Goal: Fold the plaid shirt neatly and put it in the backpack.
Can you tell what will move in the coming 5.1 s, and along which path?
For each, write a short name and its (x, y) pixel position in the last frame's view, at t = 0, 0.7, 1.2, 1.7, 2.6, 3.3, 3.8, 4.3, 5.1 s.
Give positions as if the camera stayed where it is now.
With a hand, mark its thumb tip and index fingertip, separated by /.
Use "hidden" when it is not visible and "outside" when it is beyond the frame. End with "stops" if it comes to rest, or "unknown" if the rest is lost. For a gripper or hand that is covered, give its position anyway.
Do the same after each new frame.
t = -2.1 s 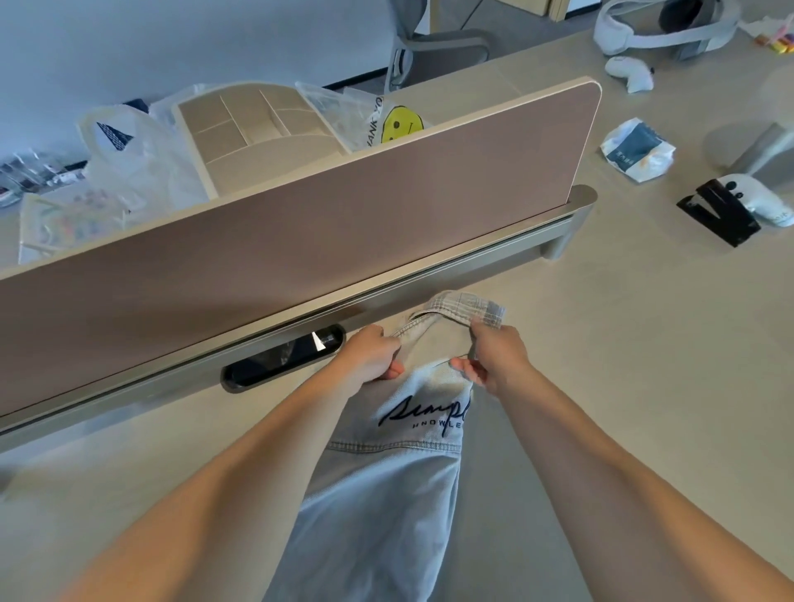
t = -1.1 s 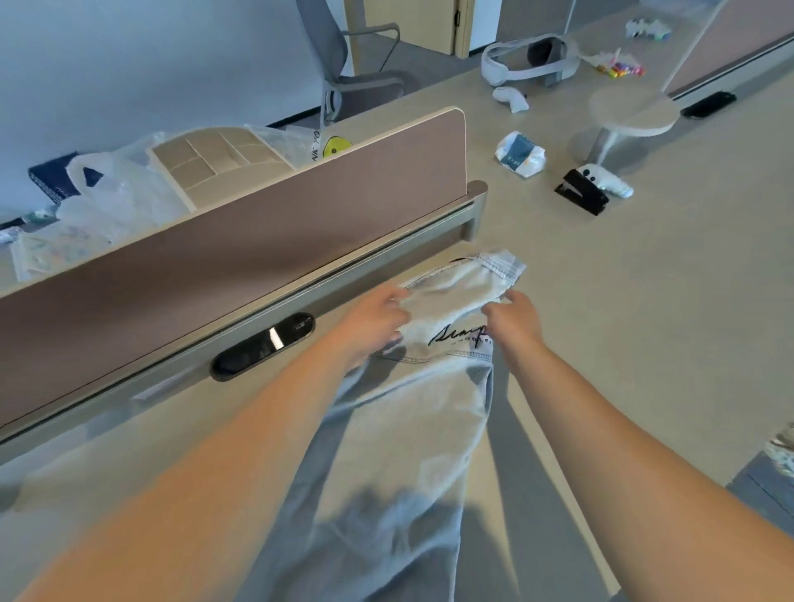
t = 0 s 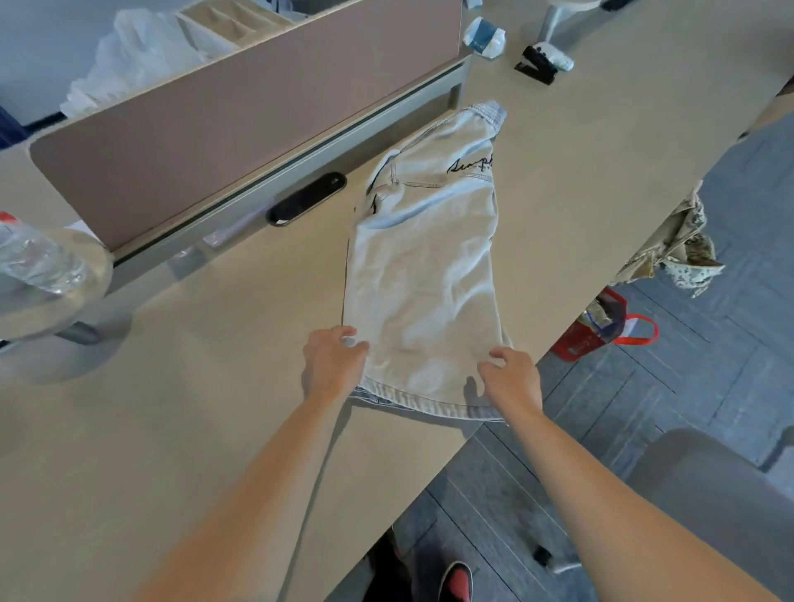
light denim shirt with plaid collar: (424, 273) (435, 301) (445, 284) (429, 264) (428, 267) (431, 269) (472, 282) (486, 254) (468, 244)
left hand: (365, 348)/(361, 339) (366, 402)/(347, 370) (345, 335)/(351, 314) (365, 225)/(366, 237) (381, 266)/(366, 240) (370, 325)/(368, 317) (387, 317)/(378, 326) (432, 194)/(414, 210) (442, 202)/(447, 199)
right hand: (484, 364)/(490, 351) (523, 414)/(527, 417) (549, 336)/(548, 334) (511, 247)/(508, 252) (487, 261)/(481, 268) (482, 329)/(486, 335) (556, 306)/(569, 311) (584, 215)/(592, 222) (488, 200)/(491, 199)

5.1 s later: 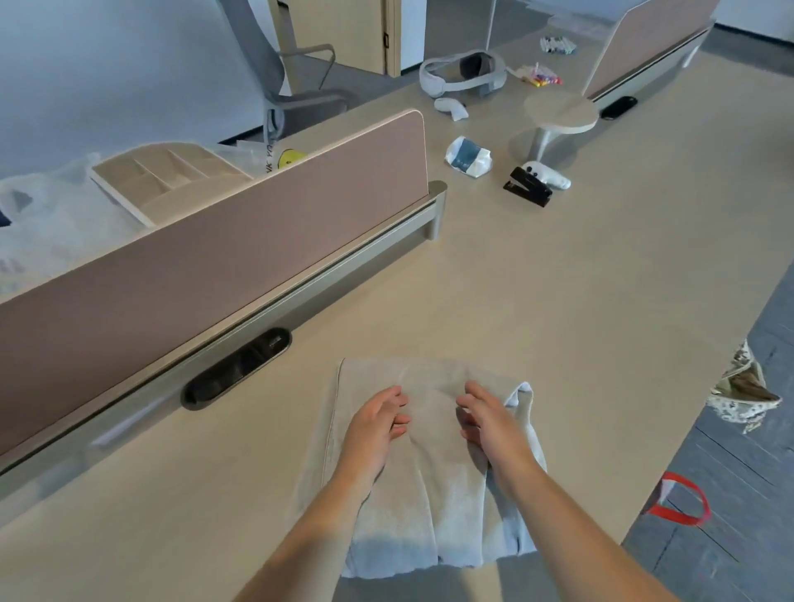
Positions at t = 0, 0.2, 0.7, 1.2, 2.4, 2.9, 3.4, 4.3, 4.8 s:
light denim shirt with plaid collar: (432, 462) (430, 463) (434, 456) (436, 459) (455, 515) (440, 517) (447, 525) outside outside
left hand: (394, 403)/(404, 391) (396, 398)/(401, 386) (369, 412)/(371, 400) (370, 440)/(320, 434) (402, 500)/(348, 418) (390, 521)/(398, 466) (401, 548)/(402, 472) (775, 542)/outside outside
right hand: (458, 403)/(460, 407) (457, 396)/(454, 384) (502, 376)/(493, 373) (472, 451)/(518, 424) (497, 507)/(552, 455) (488, 519)/(488, 467) (492, 523)/(494, 471) outside outside

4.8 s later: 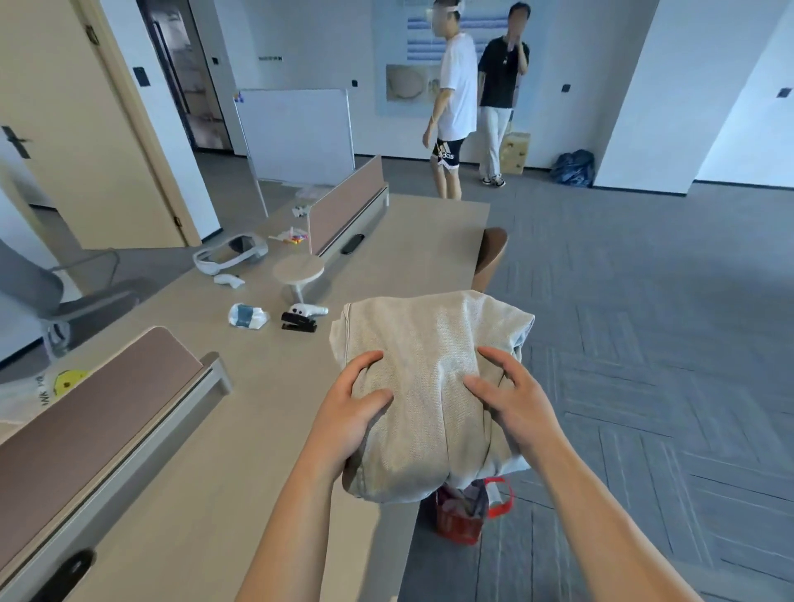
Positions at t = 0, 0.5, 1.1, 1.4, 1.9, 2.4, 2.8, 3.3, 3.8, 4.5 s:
light denim shirt with plaid collar: (431, 392) (493, 306) (520, 244) (543, 231) (613, 215) (619, 200) (569, 202) (568, 227) (561, 305) (514, 360)
left hand: (390, 391)/(388, 352) (464, 301)/(459, 272) (496, 237)/(493, 214) (520, 224)/(518, 204) (592, 214)/(585, 199) (602, 201)/(594, 187) (558, 203)/(549, 191) (569, 229)/(555, 221) (563, 312)/(551, 310) (512, 369)/(503, 367)
right hand: (462, 375)/(477, 346) (519, 296)/(527, 278) (546, 235)/(555, 223) (568, 223)/(578, 213) (629, 212)/(632, 201) (627, 193)/(624, 185) (574, 193)/(567, 187) (563, 220)/(550, 218) (554, 298)/(542, 294) (508, 350)/(498, 345)

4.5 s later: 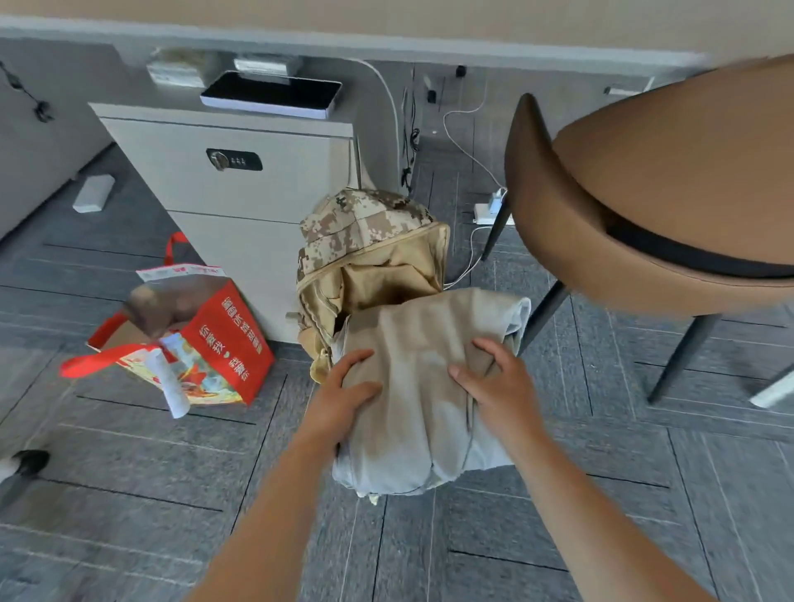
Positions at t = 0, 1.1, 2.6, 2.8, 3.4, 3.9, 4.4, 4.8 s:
light denim shirt with plaid collar: (422, 391) (358, 363) (383, 384) (390, 386) (376, 383) (393, 375) stops
left hand: (379, 381)/(374, 348) (326, 381)/(318, 354) (380, 319)/(402, 330) (365, 309)/(386, 319) (344, 329)/(350, 326) (360, 389)/(345, 377) (349, 378)/(352, 380) (383, 362)/(394, 363)
right hand: (450, 366)/(469, 340) (378, 356)/(376, 322) (421, 308)/(403, 333) (412, 297)/(385, 312) (392, 304)/(384, 307) (458, 352)/(449, 346) (458, 343)/(450, 372) (418, 324)/(392, 338)

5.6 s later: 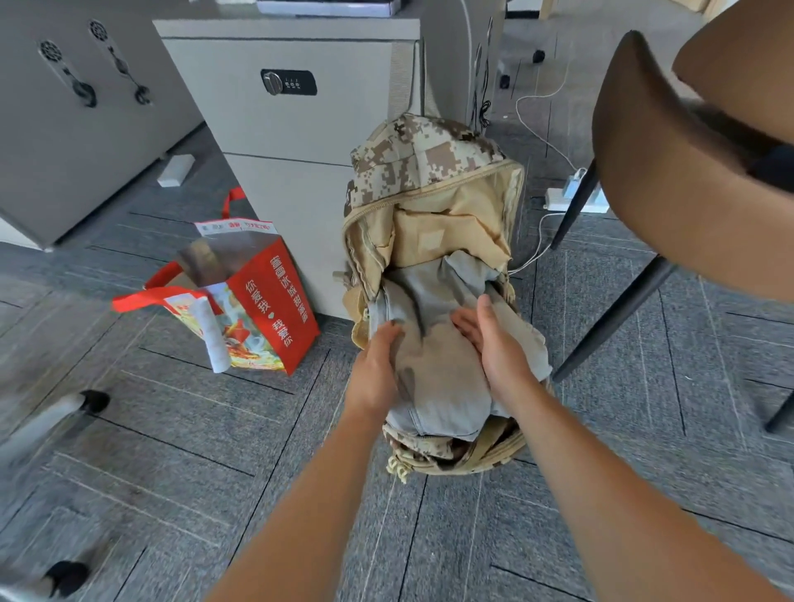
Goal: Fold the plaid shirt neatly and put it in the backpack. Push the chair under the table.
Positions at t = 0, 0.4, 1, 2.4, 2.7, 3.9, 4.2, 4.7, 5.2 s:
light denim shirt with plaid collar: (444, 351) (428, 362) stops
left hand: (396, 323)/(412, 326) (336, 82)/(349, 96) unknown
right hand: (479, 289)/(451, 308) (507, 13)/(489, 94) unknown

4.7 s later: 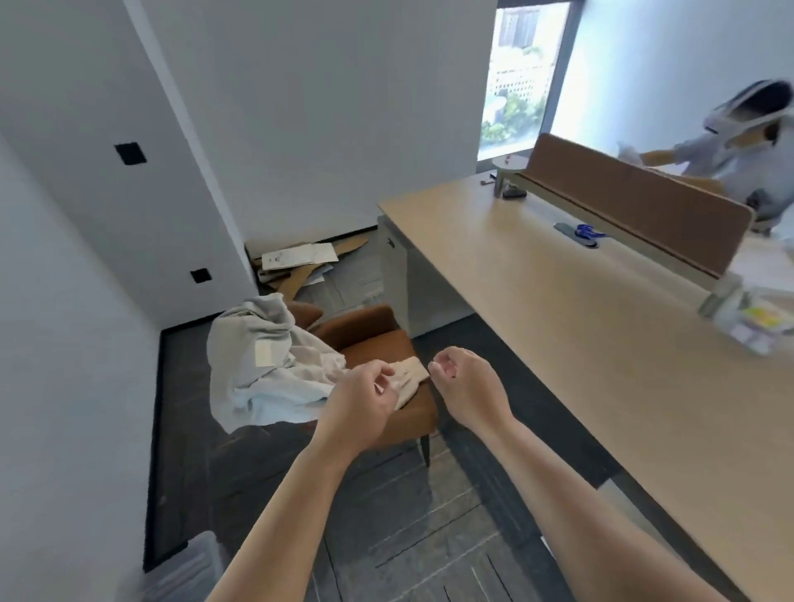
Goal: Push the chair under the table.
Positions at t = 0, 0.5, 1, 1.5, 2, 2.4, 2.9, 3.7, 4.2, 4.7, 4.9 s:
left hand: (399, 377)/(397, 365) outside unknown
right hand: (433, 358)/(433, 360) outside unknown

